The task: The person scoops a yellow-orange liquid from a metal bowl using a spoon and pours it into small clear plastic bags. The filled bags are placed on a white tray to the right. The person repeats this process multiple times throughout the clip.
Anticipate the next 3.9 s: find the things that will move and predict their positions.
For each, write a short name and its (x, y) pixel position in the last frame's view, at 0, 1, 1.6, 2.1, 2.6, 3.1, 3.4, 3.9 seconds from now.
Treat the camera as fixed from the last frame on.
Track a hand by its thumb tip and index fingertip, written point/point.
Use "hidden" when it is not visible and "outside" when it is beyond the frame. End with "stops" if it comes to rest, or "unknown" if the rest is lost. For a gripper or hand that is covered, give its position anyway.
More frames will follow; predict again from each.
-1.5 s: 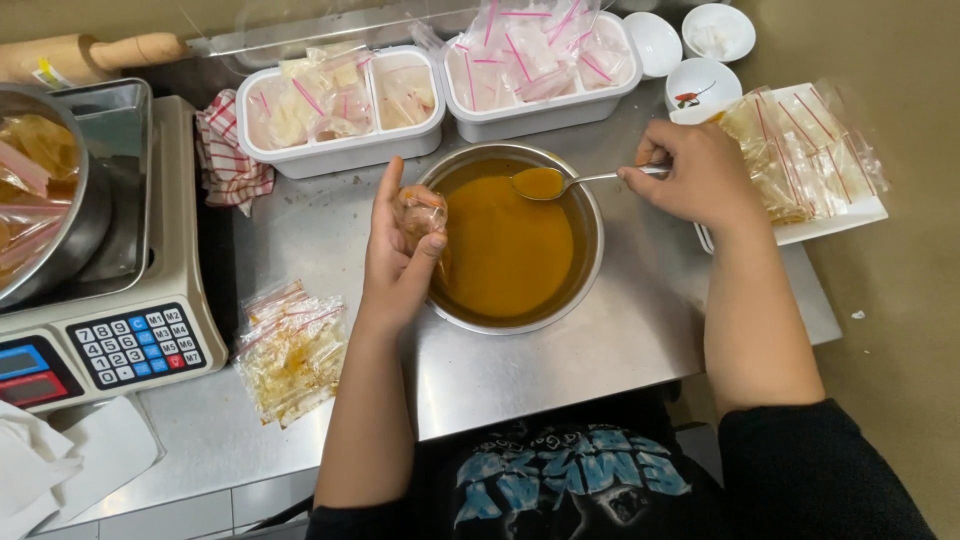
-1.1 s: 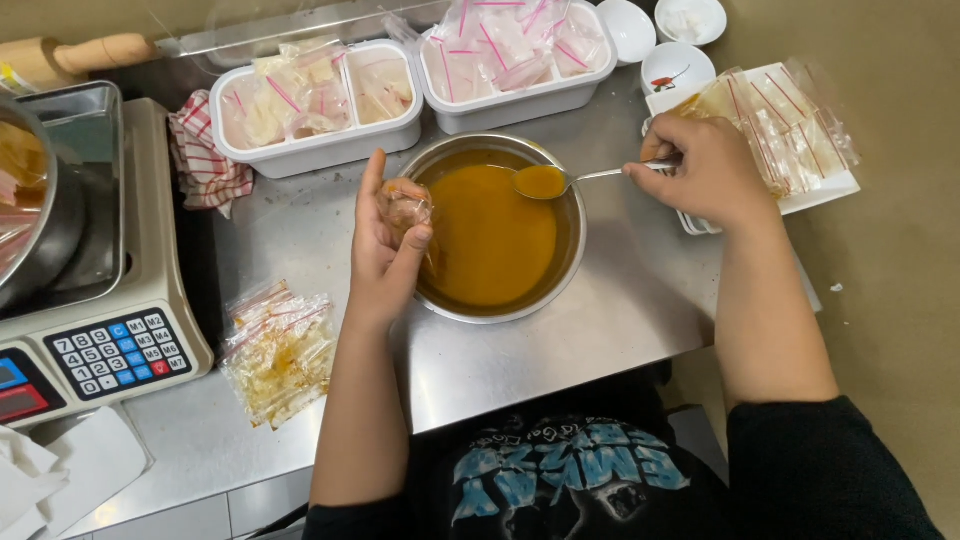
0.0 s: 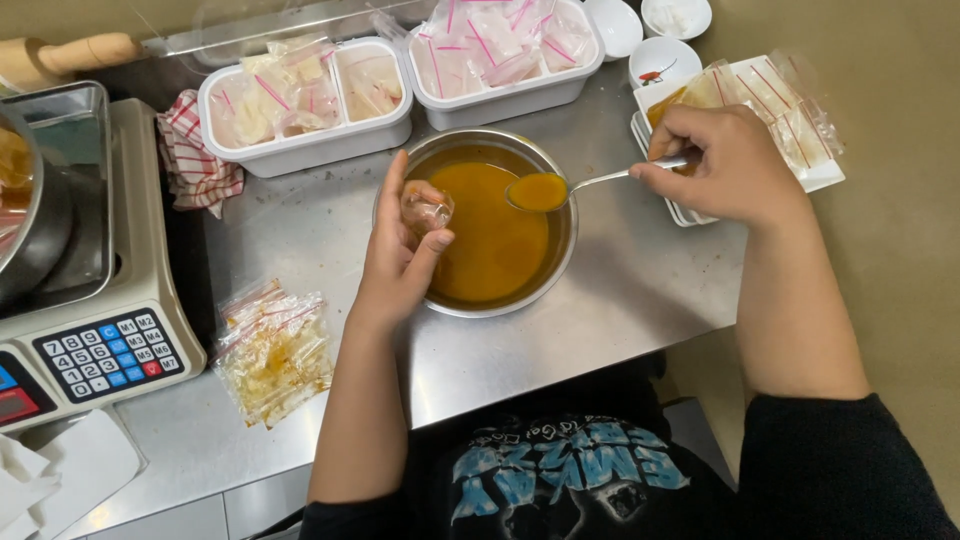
metal spoon: (591, 181) (541, 169) (532, 176) (478, 199) (489, 179) (501, 156) (508, 141) (532, 252)
small clear plastic bag: (426, 216) (438, 222) (443, 229) (440, 230) (423, 229) (406, 227) (396, 227) (393, 220)
left hand: (445, 227)/(403, 154) (457, 240)/(422, 163) (463, 245)/(428, 170) (461, 239)/(418, 167) (433, 237)/(378, 165) (402, 232)/(350, 159) (398, 217)/(353, 157) (400, 212)/(340, 155)
right hand: (640, 170)/(664, 169) (586, 149)/(615, 139) (574, 156)/(599, 144) (519, 170)/(550, 173) (377, 210)/(404, 234) (417, 165)/(449, 208) (581, 115)/(647, 117) (556, 255)/(563, 236)

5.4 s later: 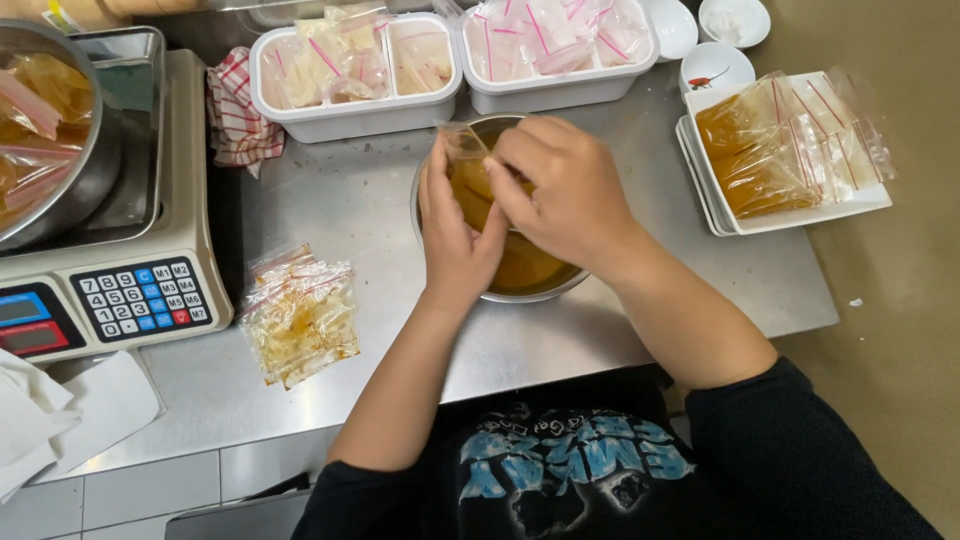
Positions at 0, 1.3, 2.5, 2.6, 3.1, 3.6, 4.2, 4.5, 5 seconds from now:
metal spoon: hidden (545, 235) (542, 234) (526, 219) (578, 187) (538, 196) (559, 226) (539, 189) (573, 186)
small clear plastic bag: (470, 172) (430, 188) (446, 185) (445, 185) (447, 182) (449, 183) (453, 183) (450, 182) (447, 177)
left hand: (499, 189)/(436, 133) (409, 178)/(444, 149) (432, 175)/(452, 152) (434, 175)/(454, 153) stops
right hand: (494, 156)/(506, 175) (571, 245)/(565, 227) (593, 233)/(584, 234) (575, 219)/(567, 220) (627, 191)/(616, 190) (587, 200)/(574, 197) (610, 224)/(600, 227) (585, 195)/(573, 194) (618, 194)/(604, 188)

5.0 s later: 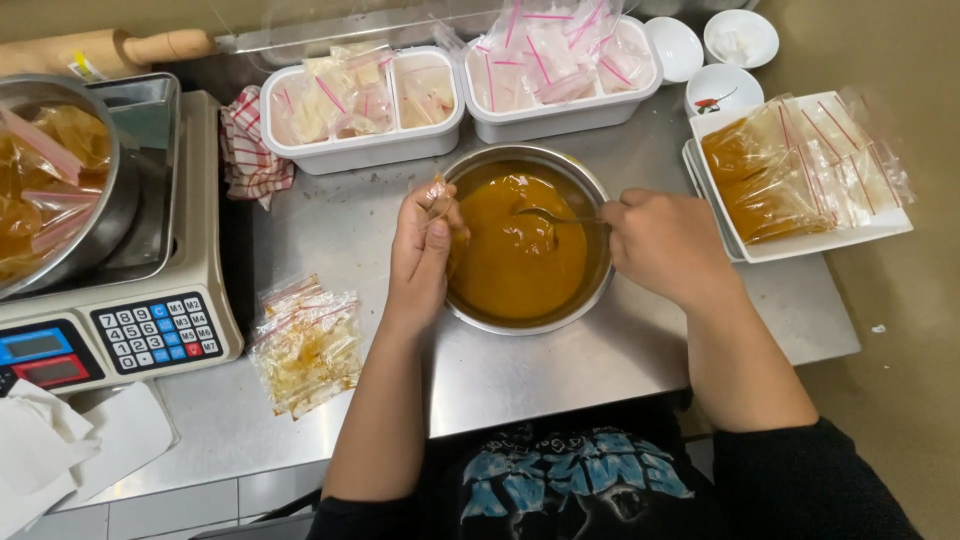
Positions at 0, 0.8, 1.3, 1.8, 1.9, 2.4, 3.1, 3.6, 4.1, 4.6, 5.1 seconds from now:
metal spoon: (576, 220) (568, 201) (558, 230) (565, 227) (568, 218) (572, 218) (552, 236) (567, 222) (587, 218) (577, 211) (615, 197)
small clear plastic bag: (447, 219) (450, 216) (451, 217) (451, 216) (450, 215) (451, 216) (439, 238) (431, 240) (424, 239) (429, 242) (447, 236)
left hand: (439, 217)/(452, 191) (442, 213)/(454, 190) (443, 213)/(454, 189) (444, 214)/(455, 188) (445, 214)/(455, 190) (446, 217)/(455, 191) (390, 222)/(465, 187) (375, 220)/(459, 190) (369, 223)/(436, 187) (397, 234)/(440, 195) (432, 243)/(452, 198)
right hand: (621, 229)/(607, 222) (616, 219)/(600, 209) (600, 237)/(594, 233) (599, 232)/(601, 232) (603, 227)/(606, 226) (601, 233)/(604, 227) (588, 240)/(595, 249) (599, 232)/(605, 234) (605, 220)/(613, 210) (618, 211)/(627, 209) (667, 187)/(689, 183)

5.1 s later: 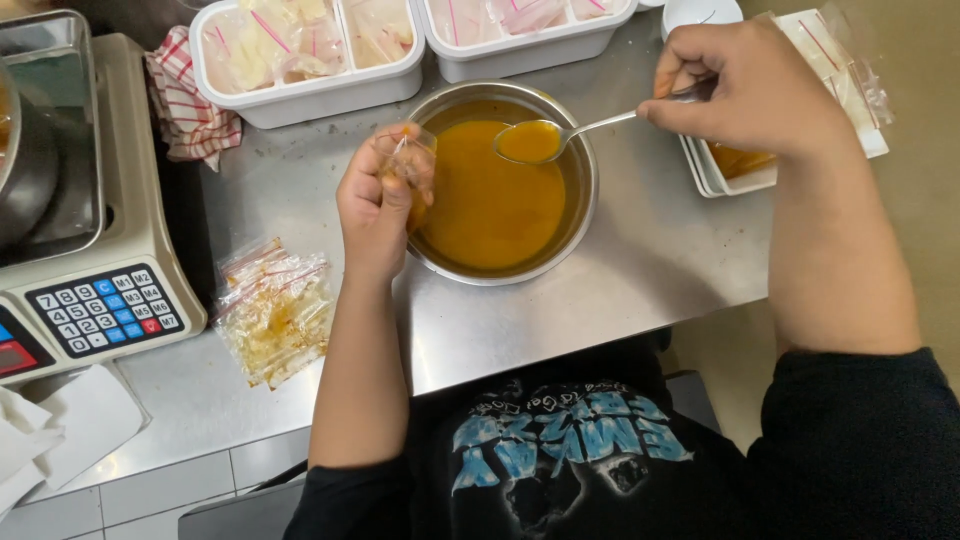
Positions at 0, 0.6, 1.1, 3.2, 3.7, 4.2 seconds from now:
metal spoon: (591, 126) (590, 109) (571, 118) hidden (551, 185) (530, 231)
small clear plastic bag: (411, 175) (432, 171) (443, 180) (417, 179) (416, 178) (448, 119)
left hand: (394, 182)/(414, 134) (438, 189)/(435, 135) (458, 201)/(449, 141) (416, 181)/(405, 109) (381, 182)/(393, 94) (409, 106)/outside
right hand: (646, 112)/(669, 105) (651, 89)/(674, 81) (632, 94)/(655, 81) unknown

